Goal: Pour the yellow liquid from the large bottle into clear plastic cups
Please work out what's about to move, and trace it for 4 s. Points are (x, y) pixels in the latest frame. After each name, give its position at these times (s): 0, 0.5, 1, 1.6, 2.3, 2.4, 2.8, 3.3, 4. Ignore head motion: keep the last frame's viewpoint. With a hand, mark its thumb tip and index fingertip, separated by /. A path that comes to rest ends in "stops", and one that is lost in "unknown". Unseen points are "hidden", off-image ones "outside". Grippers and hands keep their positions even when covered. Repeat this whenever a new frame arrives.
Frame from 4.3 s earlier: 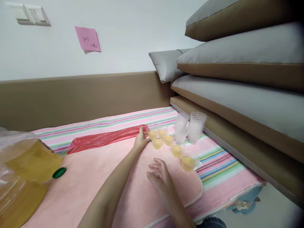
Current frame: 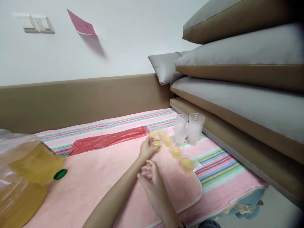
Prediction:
short stack of clear plastic cups: (181, 122) (181, 122) (181, 122) (181, 122) (183, 123) (181, 122) (181, 122) (185, 134) (194, 165)
left hand: (159, 147)/(154, 141) (157, 148)/(150, 142) (148, 135)/(147, 137) (153, 141)/(153, 143) (185, 137)/(181, 125) (187, 138)/(181, 125) (185, 134)/(176, 120) (185, 126)/(170, 117) (190, 149)/(173, 132)
right hand: (141, 173)/(145, 162) (141, 173)/(145, 161) (143, 172)/(146, 163) (144, 170)/(148, 161) (192, 154)/(204, 151) (194, 153)/(204, 151) (196, 154)/(205, 152) (199, 152)/(212, 146) (180, 159)/(191, 145)

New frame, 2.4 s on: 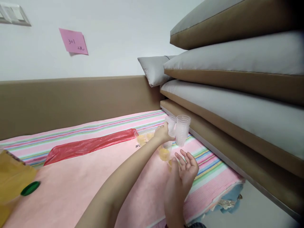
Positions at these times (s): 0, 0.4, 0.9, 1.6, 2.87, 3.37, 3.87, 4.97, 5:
large uncapped juice bottle with green handle: (3, 215) (3, 215) (3, 215) (3, 215) (3, 215) (3, 215) (3, 215) outside outside
clear plastic cup: hidden hidden hidden (172, 156) (107, 197) (112, 208) stops
short stack of clear plastic cups: (170, 124) (170, 124) (171, 137) (176, 165) (195, 154) (192, 162) stops
left hand: (176, 140)/(170, 126) (173, 135)/(165, 122) (172, 128)/(159, 119) (175, 152)/(160, 134) (103, 208)/(98, 175) (4, 218)/(27, 218) outside outside outside
right hand: (179, 155)/(189, 152) (181, 156)/(190, 153) (185, 154)/(197, 147) (167, 162)/(177, 148) (186, 155)/(209, 144) unknown

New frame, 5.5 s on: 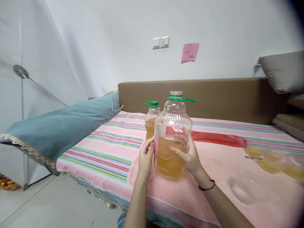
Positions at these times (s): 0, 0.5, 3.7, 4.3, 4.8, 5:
large uncapped juice bottle with green handle: (172, 137) (279, 217) hidden hidden hidden hidden
left hand: (154, 142)/(157, 138) outside/(246, 173) unknown
right hand: (171, 147)/(180, 127) outside/(298, 177) unknown

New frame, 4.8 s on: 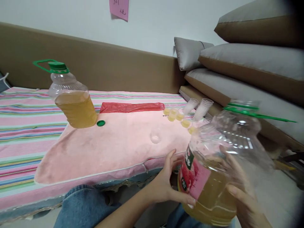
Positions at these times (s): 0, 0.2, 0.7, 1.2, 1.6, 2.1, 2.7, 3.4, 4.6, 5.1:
large uncapped juice bottle with green handle: (222, 168) (210, 169) (198, 175) (194, 174) (194, 174) (197, 176) (196, 174) (194, 171) (191, 168) (191, 168)
left hand: (196, 211)/(176, 148) (191, 198)/(172, 143) (188, 200)/(177, 159) (192, 208)/(180, 166) (194, 209)/(181, 171) (199, 216)/(184, 173) (199, 212)/(183, 172) (196, 206)/(184, 171) (195, 202)/(183, 170) (195, 202)/(183, 170)
right hand: (227, 178)/(222, 148) (215, 175)/(213, 149) (203, 172)/(201, 150) (201, 168)/(199, 145) (199, 167)/(195, 145) (202, 169)/(197, 147) (201, 166)/(195, 148) (199, 166)/(192, 149) (193, 161)/(189, 148) (194, 161)/(189, 147)

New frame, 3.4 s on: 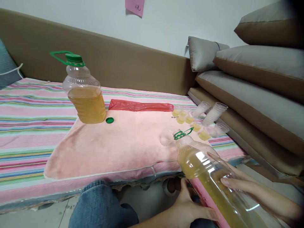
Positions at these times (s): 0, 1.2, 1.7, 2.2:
right hand: (220, 176)/(207, 155) (214, 169)/(204, 153) (214, 170)/(204, 153) (214, 167)/(206, 153)

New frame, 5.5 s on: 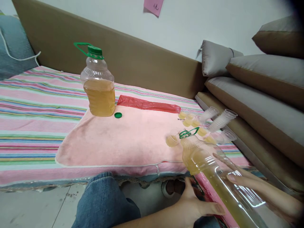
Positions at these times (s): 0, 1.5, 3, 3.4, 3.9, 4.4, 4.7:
large uncapped juice bottle with green handle: (219, 179) (144, 125) (89, 106) stops
clear plastic cup: (172, 139) (172, 139) (172, 139) (172, 139) (172, 136) (175, 136) (186, 131)
left hand: (228, 214)/(204, 179) (117, 148)/(87, 123) (135, 135)/(134, 140) (163, 131)/(162, 142) (170, 135)/(159, 131) (172, 136)/(159, 131) (173, 138)/(160, 131)
right hand: (226, 173)/(215, 157) (141, 141)/(150, 113) (173, 109)/(179, 97) (187, 132)/(183, 126) (176, 141)/(180, 123) (176, 140)/(183, 121) (189, 130)/(198, 118)

